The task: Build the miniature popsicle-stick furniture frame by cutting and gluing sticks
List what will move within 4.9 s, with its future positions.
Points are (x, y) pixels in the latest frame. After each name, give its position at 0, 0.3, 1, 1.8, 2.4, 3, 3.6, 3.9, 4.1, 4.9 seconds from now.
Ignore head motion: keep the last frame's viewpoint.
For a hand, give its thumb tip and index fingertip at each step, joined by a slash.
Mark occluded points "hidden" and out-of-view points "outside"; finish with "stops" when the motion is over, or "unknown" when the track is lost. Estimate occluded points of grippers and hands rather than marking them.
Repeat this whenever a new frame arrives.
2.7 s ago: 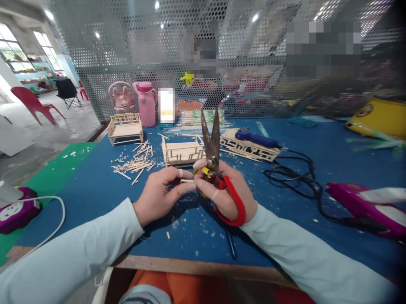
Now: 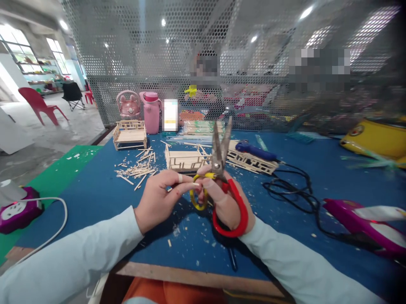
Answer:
red and yellow handled scissors: (219, 177) (223, 179) hidden hidden (256, 195) (256, 195) (256, 195) (256, 195) (256, 195) (261, 194)
short wooden stick piece: (195, 184) (191, 183) (185, 180) (188, 178) (180, 162) (176, 161) hidden hidden hidden (192, 185)
left hand: (194, 183)/(197, 185) (200, 188)/(199, 184) (194, 189)/(192, 185) (189, 183)/(183, 156) (170, 169)/(164, 137) (179, 166)/(174, 137) (177, 163)/(172, 138) (177, 164)/(174, 140) (172, 164)/(166, 138) (196, 188)/(195, 195)
right hand: (199, 177)/(198, 175) (196, 185)/(200, 173) unknown

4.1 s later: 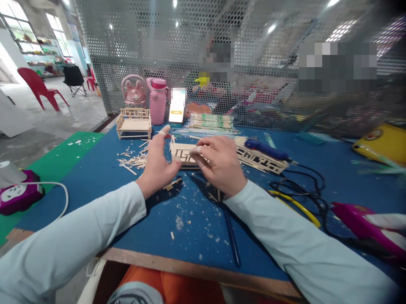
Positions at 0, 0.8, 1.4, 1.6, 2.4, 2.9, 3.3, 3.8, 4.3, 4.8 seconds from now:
red and yellow handled scissors: (274, 193) (269, 193) (293, 204) (249, 181) (215, 186) (214, 189) (218, 187) (214, 188) (214, 190) (218, 191)
short wooden stick piece: hidden (199, 180) (192, 166) (190, 165) (194, 168) (197, 170) (198, 172) (197, 173) stops
left hand: (179, 157)/(175, 129) (203, 183)/(201, 190) (208, 172)/(195, 175) (204, 170)/(195, 171) (195, 170)/(194, 174) (194, 173)/(196, 179) (199, 173)/(198, 180) (190, 173)/(198, 176) (193, 174)/(197, 180) (195, 176)/(193, 186)
right hand: (194, 154)/(191, 156) (270, 196)/(262, 186) (277, 219)/(263, 190) (231, 189)/(222, 171) (194, 201)/(198, 175) (210, 196)/(199, 179) (211, 192)/(204, 184) (208, 197)/(198, 175) (208, 198)/(199, 179) (210, 195)/(204, 190)

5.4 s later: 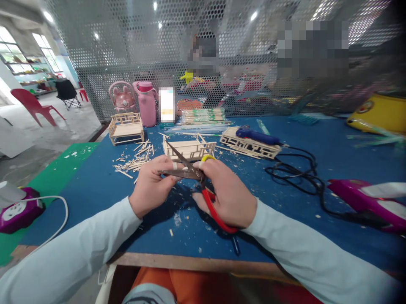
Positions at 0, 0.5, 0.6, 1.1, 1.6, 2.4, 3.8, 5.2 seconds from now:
red and yellow handled scissors: (204, 182) (204, 184) (204, 183) (208, 183) (217, 169) (210, 178) (209, 181) (212, 177)
short wooden stick piece: hidden hidden hidden (186, 171) (190, 177) (184, 162) (188, 166) (191, 165)
left hand: (183, 172)/(189, 174) (186, 172)/(189, 176) (189, 173)/(189, 178) (189, 174)/(189, 179) (201, 185)/(196, 164) (189, 166)/(189, 176) (186, 170)/(195, 171) (189, 167)/(192, 173)
right hand: (198, 192)/(192, 173) (194, 193)/(190, 175) (195, 191)/(190, 176) (203, 185)/(199, 184) (196, 175)/(199, 164) (193, 191)/(187, 172) (189, 205)/(192, 172) (195, 183)/(196, 171)

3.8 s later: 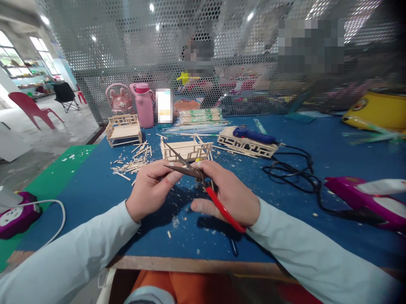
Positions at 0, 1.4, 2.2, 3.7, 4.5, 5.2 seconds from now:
red and yellow handled scissors: (205, 182) (208, 177) (252, 178) (246, 179) hidden hidden
short wooden stick piece: (185, 167) (187, 166) (188, 175) (173, 154) stops
left hand: (183, 171)/(191, 172) (185, 168)/(189, 174) (192, 181)/(192, 179) (172, 156)/(167, 128) (174, 156)/(169, 132) (173, 157)/(169, 133)
right hand: (186, 206)/(188, 172) (191, 184)/(193, 172) (257, 180)/(253, 172) (174, 153)/(176, 156) stops

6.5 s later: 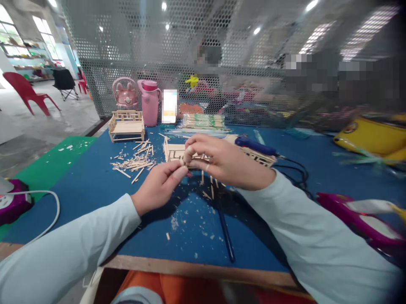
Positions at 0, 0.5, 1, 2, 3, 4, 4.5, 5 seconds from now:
red and yellow handled scissors: hidden (255, 187) (274, 191) (208, 180) (210, 186) (213, 183) (235, 174) (256, 192)
short wooden stick piece: (187, 164) (193, 179) (203, 167) hidden hidden hidden (188, 162) (192, 166)
left hand: (186, 167)/(189, 177) (202, 185)/(196, 189) (211, 168)/(207, 175) (186, 166)/(192, 167) (187, 173)/(196, 177) (192, 170)/(197, 178) (189, 164)/(194, 167) (192, 171)/(190, 153)
right hand: (187, 161)/(186, 167) (265, 200)/(257, 190) (278, 205)/(267, 179) (195, 187)/(195, 169) (209, 191)/(197, 178) (195, 189)/(196, 170) (214, 176)/(222, 160) (263, 197)/(260, 191)

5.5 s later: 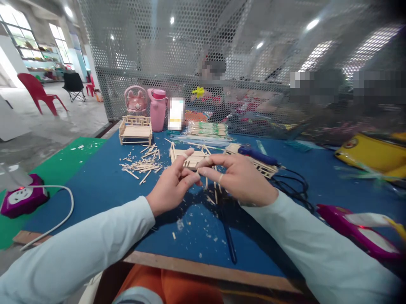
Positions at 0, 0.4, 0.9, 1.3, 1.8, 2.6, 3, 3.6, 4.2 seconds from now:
short wooden stick piece: (197, 172) (188, 158) (184, 158) (185, 160) (181, 160) (183, 160) stops
left hand: (198, 175)/(194, 151) (173, 162)/(171, 133) (185, 163)/(182, 138) (185, 162)/(181, 139) (180, 167)/(183, 138) (183, 163)/(183, 138) stops
right hand: (199, 166)/(197, 173) (191, 157)/(188, 158) (187, 158)/(186, 163) (194, 159)/(188, 147) (184, 158)/(179, 141) (183, 159)/(179, 140) (185, 159)/(179, 141) (186, 159)/(179, 139) (191, 158)/(183, 138)

